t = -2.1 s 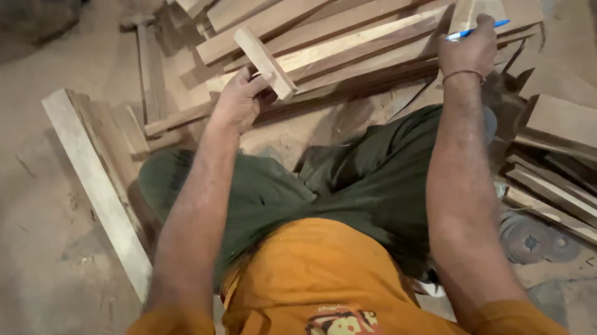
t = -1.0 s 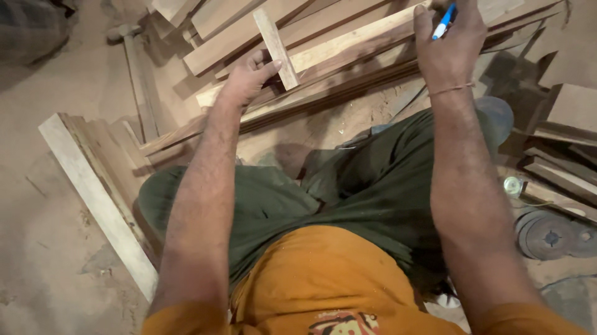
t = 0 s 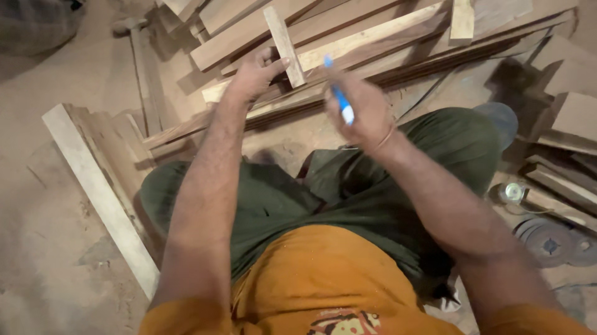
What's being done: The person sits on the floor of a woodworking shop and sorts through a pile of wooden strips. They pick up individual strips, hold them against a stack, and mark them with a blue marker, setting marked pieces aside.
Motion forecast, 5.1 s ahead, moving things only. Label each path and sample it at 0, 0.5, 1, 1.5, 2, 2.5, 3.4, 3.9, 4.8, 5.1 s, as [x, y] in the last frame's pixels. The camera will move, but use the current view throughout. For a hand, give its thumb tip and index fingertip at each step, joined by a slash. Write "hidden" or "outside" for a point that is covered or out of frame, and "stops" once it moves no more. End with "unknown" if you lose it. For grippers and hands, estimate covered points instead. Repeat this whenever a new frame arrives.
blue and white marker pen: [339, 91] [299, 118] [295, 114] [295, 120] [296, 112] [371, 66] [473, 14] [323, 144] [325, 69] [326, 67]
short pale wooden block: [284, 47] [290, 42] [290, 43] [289, 42] [290, 42] [284, 41] [302, 150] stops
long pale wooden strip: [463, 15] [463, 15] [463, 15] [463, 15] [463, 15] [463, 15] outside [230, 79] [212, 98] [211, 97]
left hand: [290, 61]/[293, 57] [299, 56]/[299, 49] [299, 56]/[299, 51] [299, 54]/[301, 48] [300, 54]/[296, 51] [295, 51]/[292, 39] [302, 150]/[300, 141] [261, 80]/[262, 75] [236, 73]/[242, 83] [237, 71]/[243, 83]
right hand: [328, 97]/[325, 72] [293, 117]/[295, 97] [294, 108]/[293, 87] [294, 122]/[291, 100] [297, 113]/[293, 89] [363, 71]/[357, 69] [446, 9]/outside [315, 155]/[319, 123] [305, 67]/[303, 65] [308, 66]/[307, 65]

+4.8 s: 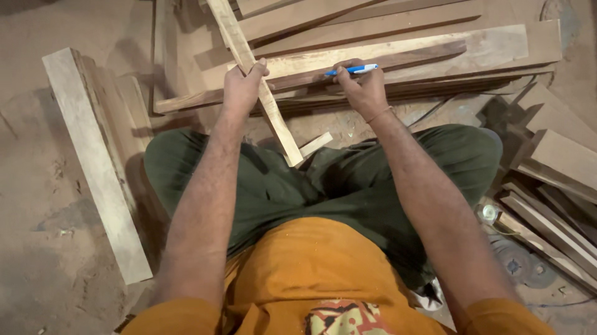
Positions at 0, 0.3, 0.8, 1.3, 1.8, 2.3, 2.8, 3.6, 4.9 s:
blue and white marker pen: [352, 70] [352, 69] [361, 57] [408, 43] [367, 104] [369, 98] [366, 97] [365, 98] [372, 96]
long pale wooden strip: [250, 70] [249, 69] [248, 63] [288, 49] [332, 28] [344, 23] [348, 17] [347, 14] [355, 24]
long dark brown wooden strip: [312, 78] [312, 78] [315, 75] [362, 66] [371, 65] stops
left hand: [265, 57]/[266, 69] [266, 56]/[267, 69] [266, 56]/[265, 69] [301, 39]/[292, 46] [342, 27]/[334, 25] [348, 64]/[344, 54] [344, 64]/[341, 56] [343, 63]/[341, 51] [351, 63]/[343, 53]
right hand: [334, 64]/[331, 62] [335, 65]/[333, 64] [350, 72]/[349, 48] [385, 62]/[395, 38] [346, 111]/[364, 90] [353, 105]/[367, 83] [353, 102]/[364, 84] [352, 104]/[364, 87] [361, 100]/[372, 77]

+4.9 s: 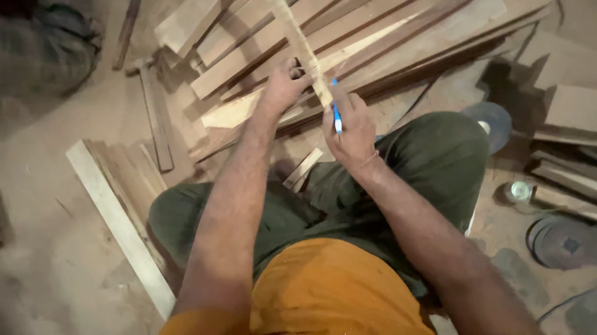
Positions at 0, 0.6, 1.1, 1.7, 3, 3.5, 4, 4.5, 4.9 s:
blue and white marker pen: [336, 106] [313, 120] [315, 115] [316, 94] [351, 85] [446, 55] [451, 69] [472, 66] [457, 47]
long pale wooden strip: [298, 42] [300, 40] [301, 39] [259, 13] [277, 27] [442, 10] outside [468, 1] outside
long dark brown wooden strip: [336, 73] [336, 73] [336, 73] [336, 73] [336, 73] [311, 83] [299, 89] stops
left hand: [316, 74]/[308, 67] [314, 76]/[310, 66] [314, 76]/[307, 66] [321, 58]/[316, 43] [321, 63]/[316, 55] [273, 115]/[265, 98] [248, 126]/[243, 112] [300, 164]/[292, 159] [305, 171]/[300, 157]
right hand: [327, 113]/[330, 88] [308, 128]/[307, 110] [310, 120]/[310, 102] [311, 97]/[313, 85] [327, 109]/[342, 79] [418, 40]/[447, 21] [421, 49]/[449, 38] [421, 43]/[474, 46] [418, 40]/[459, 18]

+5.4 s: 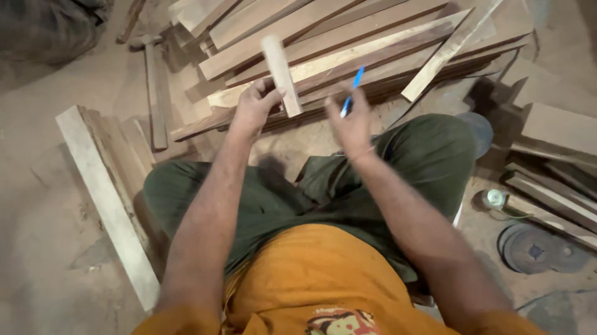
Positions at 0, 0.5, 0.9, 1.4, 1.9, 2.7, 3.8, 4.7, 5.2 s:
blue and white marker pen: [353, 92] [328, 97] [328, 105] [319, 107] [318, 107] [318, 106] [291, 118] [291, 107] [300, 133]
short pale wooden block: [282, 76] [288, 82] [279, 74] [281, 80] [282, 80] [283, 79] [296, 73] stops
left hand: [283, 90]/[281, 83] [291, 96]/[284, 93] [276, 78]/[275, 70] [275, 84]/[278, 80] [278, 89]/[279, 78] [279, 88]/[281, 78] [297, 80]/[296, 72] stops
right hand: [328, 101]/[341, 86] [299, 118]/[312, 103] [297, 117]/[315, 103] [295, 117]/[303, 109] [293, 116]/[303, 109] [294, 114]/[303, 108] [288, 126]/[287, 107] [289, 116]/[289, 101] [296, 135]/[298, 122]

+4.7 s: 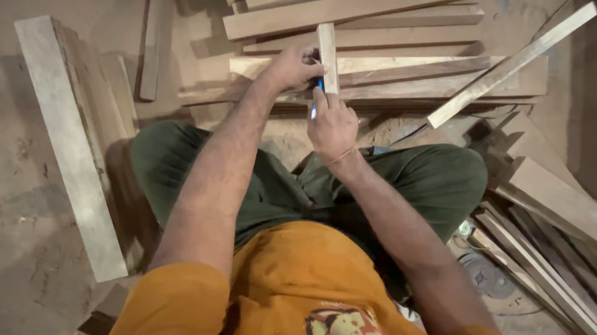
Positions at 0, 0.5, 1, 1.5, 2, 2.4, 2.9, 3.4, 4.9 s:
blue and white marker pen: [317, 98] [319, 128] [402, 126] [484, 100] [515, 89] [410, 80] [362, 80] [360, 81] [482, 86]
short pale wooden block: [328, 61] [327, 61] [313, 119] [306, 152] stops
long pale wooden strip: [511, 66] [511, 66] [511, 66] [514, 84] [513, 68] [500, 79] [500, 79] [500, 79] [502, 57]
long dark brown wooden strip: [340, 81] [340, 81] [340, 81] [340, 81] [341, 76] [344, 78] [346, 82] [347, 82] [362, 82]
left hand: [325, 71]/[323, 61] [326, 69]/[325, 60] [303, 129]/[306, 111] [304, 139]/[306, 123] [266, 99]/[260, 78] [275, 97]/[274, 80] [280, 98]/[278, 79] [280, 98]/[278, 80] [298, 94]/[296, 76]
right hand: [312, 107]/[317, 91] [315, 129]/[320, 116] [382, 129]/[389, 118] [455, 91]/[475, 87] [475, 62]/[522, 68] [409, 79]/[409, 70] [355, 76]/[347, 80] [353, 76]/[346, 76] [461, 64]/[495, 64]

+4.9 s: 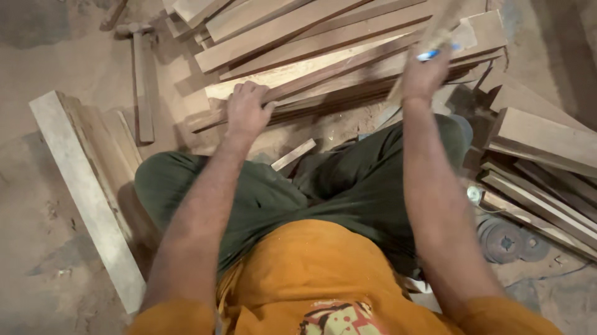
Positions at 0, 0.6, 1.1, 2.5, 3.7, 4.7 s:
blue and white marker pen: [438, 51] [330, 104] [324, 105] [323, 105] [320, 112] [306, 107]
long pale wooden strip: [444, 20] [294, 42] [291, 38] [293, 36] [301, 42] [300, 50]
long dark brown wooden strip: [322, 76] [341, 69] stops
left hand: [274, 104]/[268, 89] [303, 76]/[294, 69] [294, 82]/[290, 67] [295, 80]/[288, 64] [308, 75]/[288, 50] [310, 77]/[286, 48]
right hand: [412, 38]/[444, 28] [313, 116]/[323, 96] [305, 114]/[317, 95] [306, 113]/[318, 95] [314, 112]/[314, 96] [309, 111]/[302, 93]

